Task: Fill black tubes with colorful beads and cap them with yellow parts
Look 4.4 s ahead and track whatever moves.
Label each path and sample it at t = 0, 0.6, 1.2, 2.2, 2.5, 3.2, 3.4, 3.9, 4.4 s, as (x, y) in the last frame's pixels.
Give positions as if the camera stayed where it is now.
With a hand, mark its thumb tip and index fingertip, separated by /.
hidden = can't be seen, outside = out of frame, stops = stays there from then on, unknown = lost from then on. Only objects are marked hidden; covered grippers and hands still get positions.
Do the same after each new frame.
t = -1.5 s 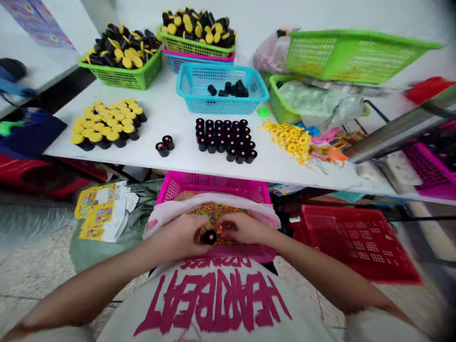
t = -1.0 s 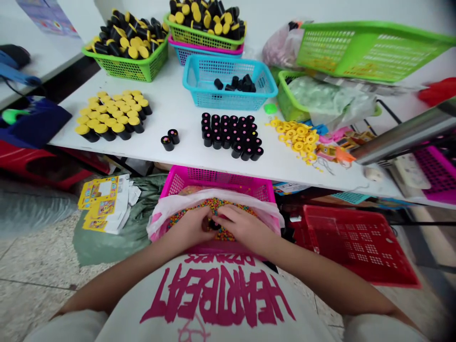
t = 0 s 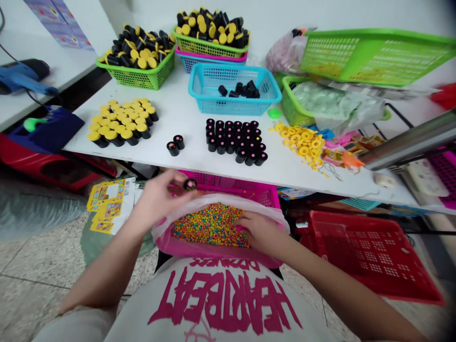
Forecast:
black tube with pink dot: (190, 184) (169, 138) stops
black tube with pink dot: (240, 157) (240, 157) (238, 163) (212, 224) (176, 168) (180, 148) stops
black tube with pink dot: (250, 159) (250, 159) (250, 159) (250, 159) (250, 159) (250, 159) (250, 159) (249, 179) (215, 229)
left hand: (195, 194)/(187, 185) (204, 152)/(196, 138) (239, 170)/(238, 163) (215, 231)/(219, 221) (184, 175)/(180, 166) (216, 143)/(209, 132) (255, 167)/(247, 148) (251, 187)/(248, 176) (216, 237)/(216, 228)
right hand: (246, 228)/(236, 227) (228, 233)/(221, 233) (231, 232)/(222, 233) (228, 224)/(215, 221) (251, 231)/(243, 234) (231, 231)/(223, 232) (232, 231)/(224, 232) (235, 236)/(220, 232) (230, 226)/(217, 223)

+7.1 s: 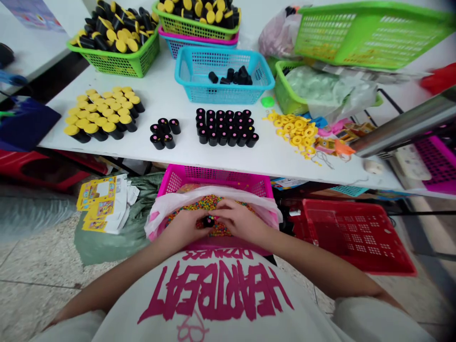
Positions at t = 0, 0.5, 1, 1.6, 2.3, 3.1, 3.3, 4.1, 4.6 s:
black tube with pink dot: (209, 221) (203, 217) (148, 142) (154, 139) stops
black tube with pink dot: (252, 140) (252, 140) (252, 140) (253, 138) (209, 216) (202, 212) (203, 213) (151, 133) (148, 131)
left hand: (210, 228)/(212, 222) (205, 224)/(211, 213) (161, 145)/(146, 131) (253, 145)/(260, 132) (211, 224)/(215, 214) (207, 217)/(208, 214) (206, 218)/(212, 210) (166, 152)/(144, 129) (253, 138)/(241, 130)
right hand: (220, 216)/(207, 215) (222, 216)/(210, 212) (232, 218)/(223, 221) (218, 223)/(211, 222) (220, 218)/(211, 214) (214, 218)/(203, 211) (213, 221)/(206, 218) (221, 216)/(215, 216) (214, 221)/(208, 222)

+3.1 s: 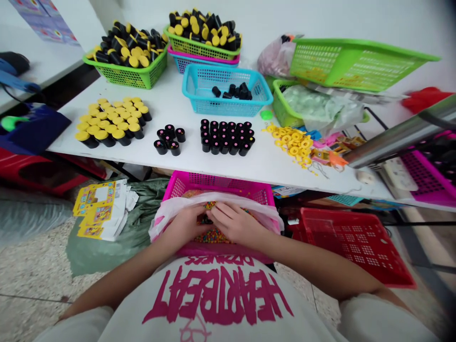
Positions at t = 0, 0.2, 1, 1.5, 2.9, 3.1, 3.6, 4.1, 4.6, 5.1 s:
black tube with pink dot: (205, 219) (206, 220) (159, 140) stops
black tube with pink dot: (244, 149) (244, 149) (244, 149) (246, 147) (205, 219) (205, 218) (208, 216) (157, 151) (165, 146) (165, 146)
left hand: (210, 224)/(210, 220) (209, 224)/(214, 216) (172, 159)/(153, 136) (255, 148)/(243, 140) (206, 225)/(211, 216) (208, 224)/(213, 215) (206, 222)/(213, 212) (165, 154)/(152, 144) (226, 149)/(219, 134) (240, 151)/(233, 139)
right hand: (218, 224)/(206, 217) (217, 227)/(209, 224) (222, 223)/(216, 223) (215, 228)/(210, 228) (217, 224)/(206, 217) (220, 224)/(208, 218) (233, 222)/(212, 219) (236, 222)/(229, 222) (223, 225)/(217, 226) (222, 226)/(216, 227)

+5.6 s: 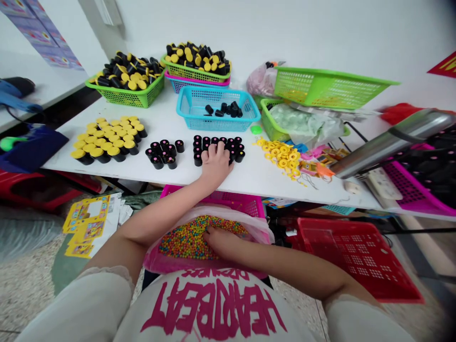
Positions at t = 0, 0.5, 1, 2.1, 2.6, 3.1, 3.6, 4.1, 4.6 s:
black tube with pink dot: (227, 160) (199, 233) (199, 235) (150, 168) (157, 163) stops
black tube with pink dot: (216, 161) (216, 161) (216, 161) (216, 161) (216, 161) (219, 161) (198, 237) (198, 235) (165, 197)
left hand: (232, 163)/(227, 156) (201, 241)/(206, 233) (201, 240)/(207, 228) (158, 173)/(140, 154) (200, 160)/(194, 148) (221, 166)/(216, 158) (197, 243)/(204, 236) (199, 241)/(206, 234) (172, 205)/(170, 193)
right hand: (214, 241)/(208, 242) (212, 240)/(205, 235) (206, 240)/(196, 234) unknown

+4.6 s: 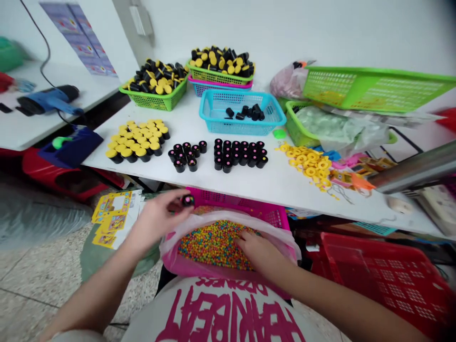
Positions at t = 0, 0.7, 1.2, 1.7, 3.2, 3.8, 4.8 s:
black tube with pink dot: (187, 200) (188, 182) (189, 167) stops
black tube with pink dot: (227, 166) (227, 166) (229, 164) (212, 232) (174, 169) (183, 167) (183, 167)
black tube with pink dot: (218, 163) (218, 163) (218, 163) (218, 163) (218, 163) (218, 164) (211, 241)
left hand: (193, 209)/(191, 196) (211, 164)/(206, 154) (233, 169)/(227, 160) (213, 239)/(217, 224) (182, 173)/(165, 153) (224, 162)/(213, 158) (213, 250)/(215, 243)
right hand: (248, 247)/(237, 247) (225, 257)/(217, 251) (225, 255)/(216, 251) (221, 249)/(214, 242) (226, 250)/(216, 249) (222, 252)/(212, 248) (222, 242)/(210, 237)

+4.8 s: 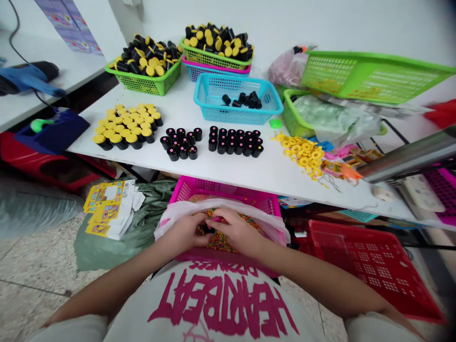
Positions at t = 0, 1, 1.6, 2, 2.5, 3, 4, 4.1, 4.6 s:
black tube with pink dot: (206, 227) (167, 154) (172, 153) stops
black tube with pink dot: (212, 144) (212, 144) (212, 144) (214, 145) (215, 148) (206, 230) (205, 226) (205, 225) (159, 164)
left hand: (207, 235)/(210, 229) (173, 157)/(167, 153) (216, 146)/(209, 141) (218, 149)/(207, 138) (217, 159)/(212, 149) (206, 236)/(211, 231) (208, 234)/(213, 225) (209, 233)/(214, 225) (167, 169)/(160, 162)
right hand: (216, 227)/(204, 223) (228, 233)/(219, 234) (219, 238)/(211, 235) (219, 238)/(211, 235) (218, 238)/(209, 234) (219, 229)/(213, 223) (220, 235)/(207, 234) (225, 232)/(208, 232) (233, 228)/(224, 230)

